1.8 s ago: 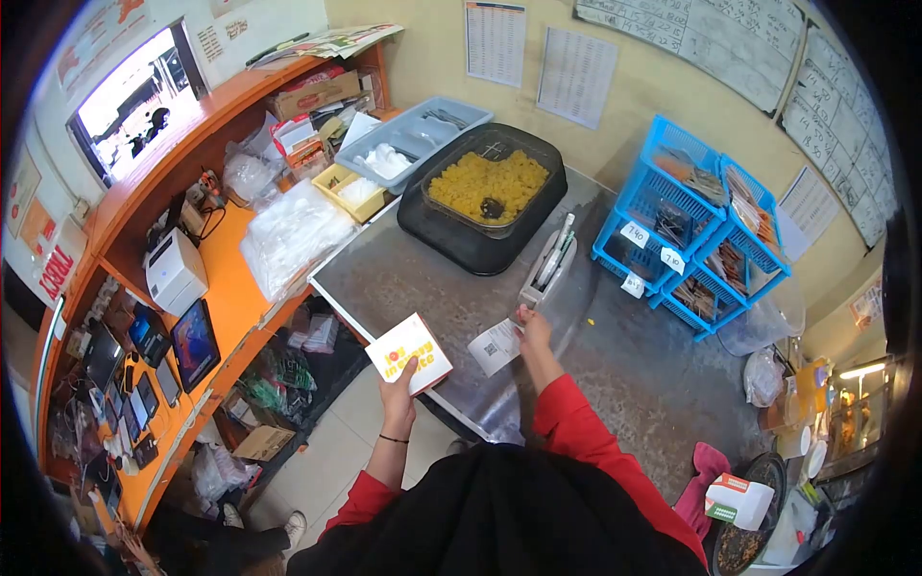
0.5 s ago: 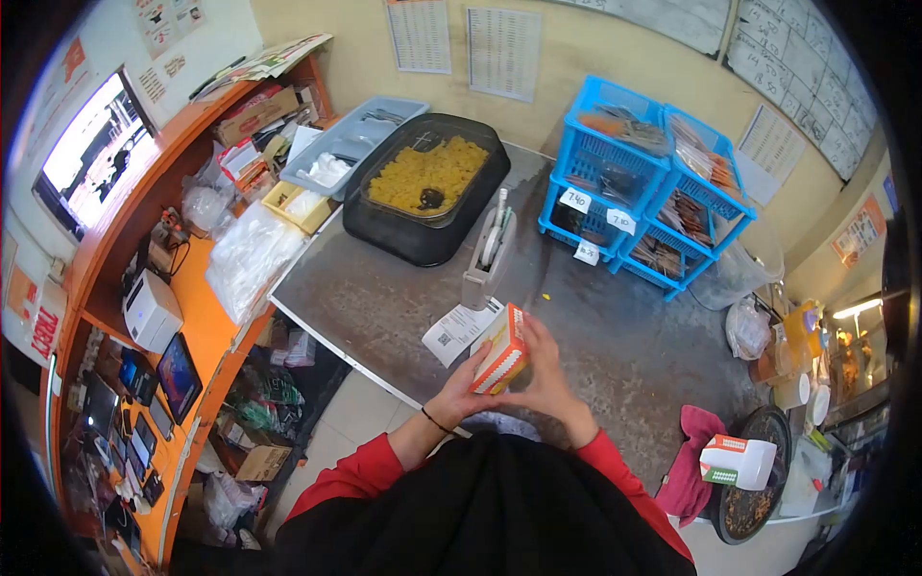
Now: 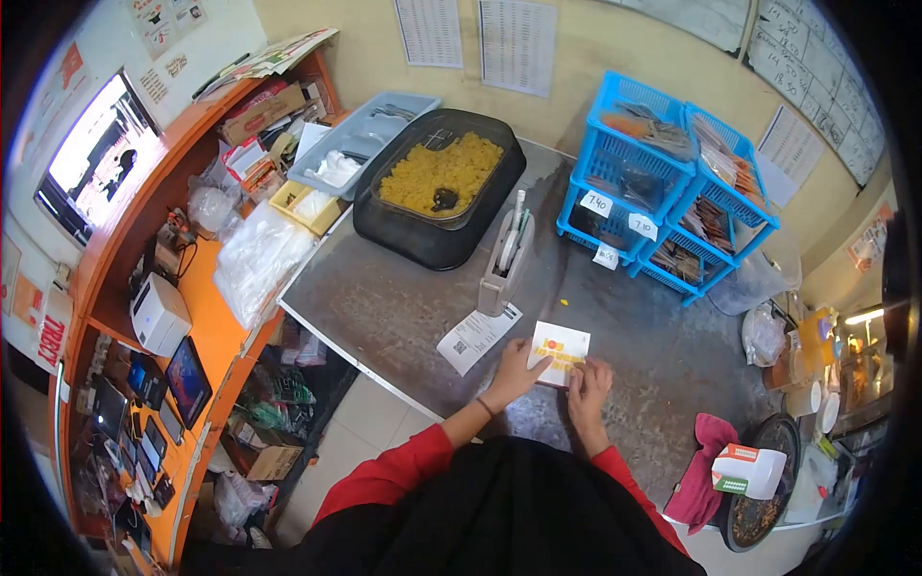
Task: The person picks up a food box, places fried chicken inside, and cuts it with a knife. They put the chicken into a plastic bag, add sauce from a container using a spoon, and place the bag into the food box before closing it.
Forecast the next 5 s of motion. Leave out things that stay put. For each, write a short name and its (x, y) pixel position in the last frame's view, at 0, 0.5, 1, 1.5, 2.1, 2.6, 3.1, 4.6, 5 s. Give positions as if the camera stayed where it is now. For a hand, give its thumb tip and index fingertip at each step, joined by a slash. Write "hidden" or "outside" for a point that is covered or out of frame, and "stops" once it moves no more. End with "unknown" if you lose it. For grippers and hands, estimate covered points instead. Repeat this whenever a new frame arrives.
large clear plastic bag: hidden hidden hidden (238, 259) (222, 252) (321, 217) (430, 245) (370, 276) (408, 266)
left hand: (540, 360)/(531, 342) (464, 379)/(467, 358) (459, 377)/(455, 351) (255, 306)/(252, 301) (258, 300)/(268, 296) (274, 233)/(306, 212) (384, 272)/(401, 274) (362, 259)/(348, 223) (387, 276)/(394, 268)
right hand: (572, 373)/(576, 364) (471, 345)/(468, 336) (485, 340)/(493, 323) (266, 276)/(268, 272) (236, 224)/(239, 222) (391, 166)/(391, 168) (379, 269)/(402, 265) (408, 257)/(409, 267) (391, 270)/(392, 260)

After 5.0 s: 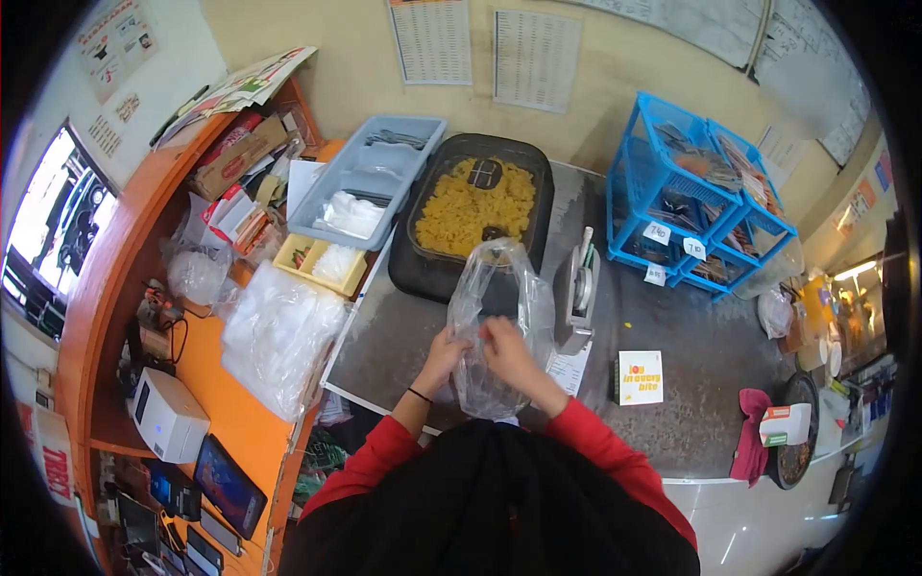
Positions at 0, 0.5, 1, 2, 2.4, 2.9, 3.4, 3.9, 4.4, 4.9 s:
white food box with yellow lettering: (640, 377) (640, 377) (640, 367) (503, 344) stops
large clear plastic bag: (498, 328) (470, 352) (486, 358) (490, 361) (505, 358) stops
left hand: (468, 340)/(470, 328) (401, 351)/(394, 348) (437, 359)/(417, 350) (477, 361)/(442, 321) (464, 319)/(426, 287) (690, 482)/(716, 444) (731, 437)/(740, 406) (735, 395)/(734, 375) (759, 317)/(747, 312) (755, 333)/(751, 331)
right hand: (492, 340)/(490, 329) (501, 379)/(516, 343) (616, 382)/(656, 348) (524, 385)/(545, 359) (600, 403)/(619, 390) (648, 528)/(658, 525) (763, 444)/(761, 438) (795, 309)/(791, 305) (776, 284)/(775, 279) (772, 291)/(772, 288)

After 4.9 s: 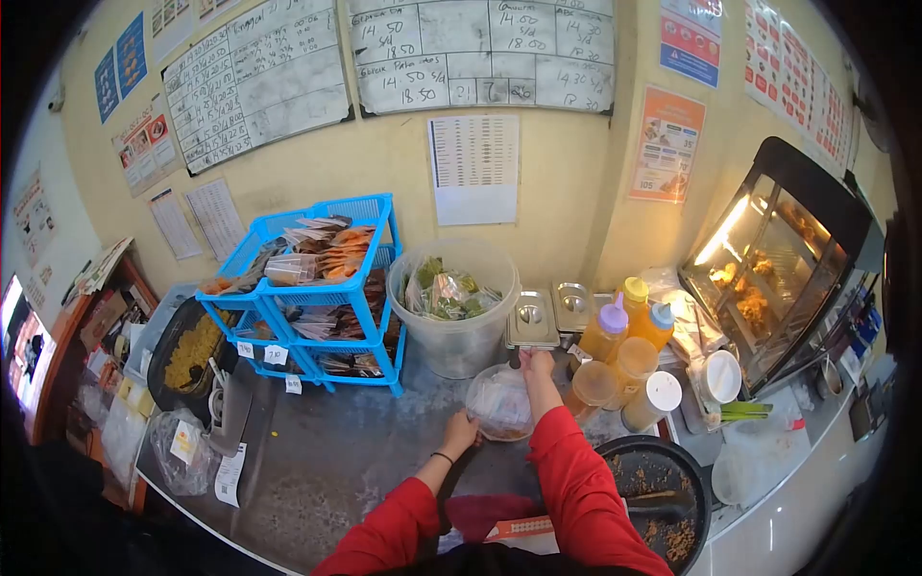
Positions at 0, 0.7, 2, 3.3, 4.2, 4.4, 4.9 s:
round bowl with packets: (503, 403) (372, 477) (357, 496) (343, 505) stops
rectangular steel sauce pan: (532, 323) (502, 407) (434, 433) stops
steel pan lid: (532, 317) (502, 403) (436, 426) stops
stack of labeled zip bags: (503, 397) (369, 473) (350, 493) (344, 494) (371, 476) (324, 506) outside
left hand: (475, 418)/(474, 417) (340, 490)/(344, 489) (364, 512)/(343, 490) (358, 516)/(330, 489) (357, 528)/(334, 499) (329, 551)/(296, 514) outside/(266, 563)
right hand: (531, 346)/(533, 341) (508, 435)/(508, 427) (381, 508)/(397, 490) (367, 483)/(350, 476) (385, 492)/(385, 475) (351, 524)/(342, 502) (265, 569)/(244, 550)

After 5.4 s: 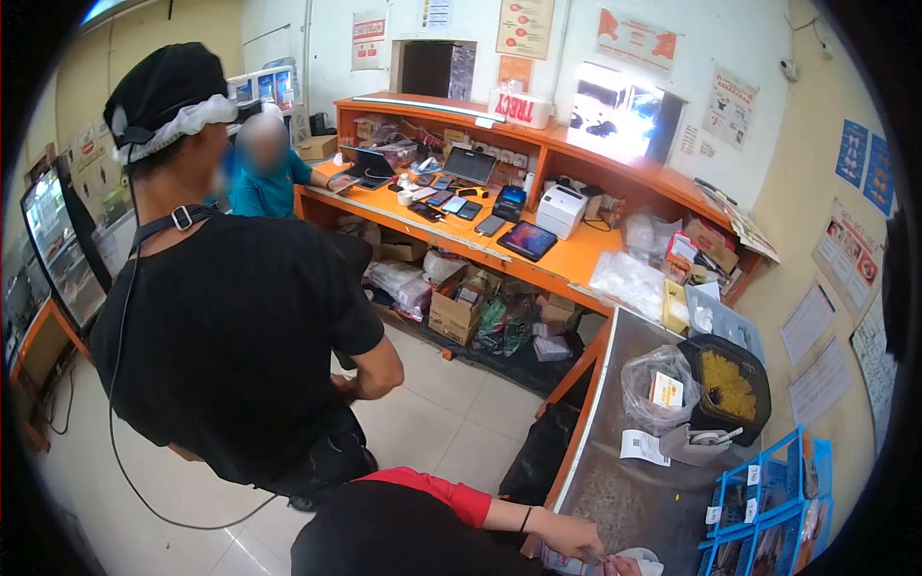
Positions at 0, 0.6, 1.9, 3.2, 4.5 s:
stack of labeled zip bags: (591, 564) outside (618, 533) stops
left hand: (584, 563)/(595, 560) (586, 574)/outside (611, 545)/(630, 529) (598, 567)/(601, 569) outside/(598, 562)
right hand: (607, 568)/(611, 556) outside/(614, 575) (633, 572)/outside outside (614, 562)/(632, 561)

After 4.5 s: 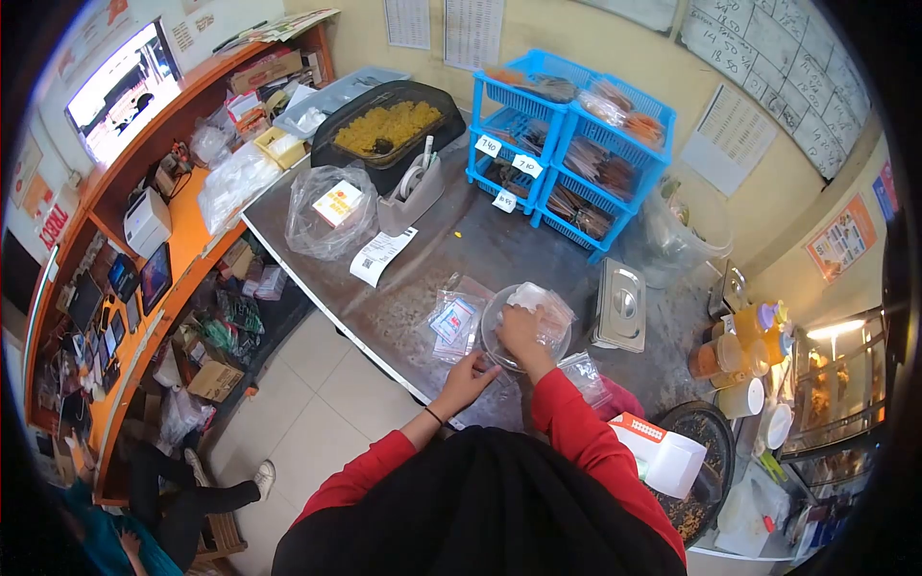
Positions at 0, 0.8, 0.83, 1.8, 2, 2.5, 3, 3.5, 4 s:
stack of labeled zip bags: (457, 320) (457, 318) (458, 319) (457, 334) (457, 330) (492, 314) (515, 299) (508, 320) (512, 318)
single labeled zip bag: hidden hidden hidden hidden hidden (643, 343) (687, 357) (679, 359) (679, 359)
left hand: (498, 370)/(484, 355) (444, 318)/(432, 298) (443, 321)/(432, 300) (457, 343)/(443, 321) (454, 340)/(444, 311) (491, 308)/(488, 303) (516, 295)/(512, 289) (511, 301)/(499, 264) (508, 321)/(516, 299)
right hand: (497, 331)/(506, 310) (579, 387)/(588, 370) (578, 386)/(588, 367) (572, 383)/(579, 372) (556, 375)/(558, 368) (663, 348)/(660, 345) (700, 360)/(698, 359) (673, 354)/(680, 350) (531, 365)/(529, 360)

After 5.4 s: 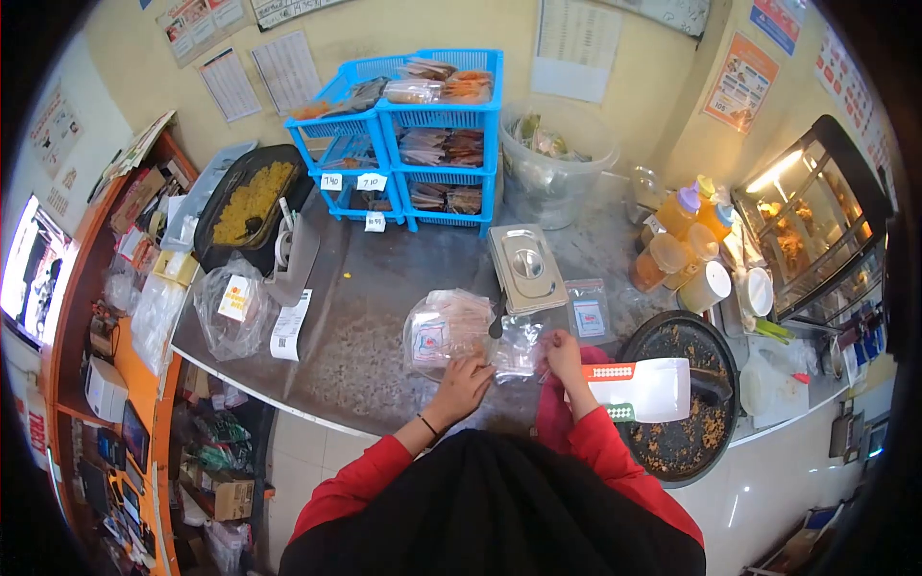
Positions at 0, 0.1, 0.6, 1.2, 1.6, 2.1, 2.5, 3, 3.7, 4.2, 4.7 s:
round bowl with packets: (449, 337) (448, 334) (444, 302) stops
steel pan lid: (527, 266) (527, 266) (526, 264) (607, 269) (587, 300) (578, 305) stops
black spoon: hidden hidden hidden (517, 286) (517, 286) (519, 269) (531, 282) (538, 277) (537, 283) (535, 275) (528, 273)
left hand: (484, 378)/(489, 368) (479, 375)/(485, 365) (466, 342)/(468, 334) (485, 377)/(479, 370) (497, 350)/(496, 354) (509, 310)/(515, 312) (502, 310)/(505, 316) (501, 321)/(506, 324) (502, 344)/(500, 346) (495, 363)/(486, 362) (496, 368)/(473, 358)
right hand: (542, 343)/(544, 338) (548, 342)/(555, 330) (539, 276)/(541, 268) (621, 255)/(604, 255) (609, 272)/(603, 289) (525, 291)/(534, 287) (548, 281)/(550, 282) (548, 269)/(550, 270) (544, 278)/(547, 277) (539, 270)/(543, 272) (538, 264)/(540, 264)

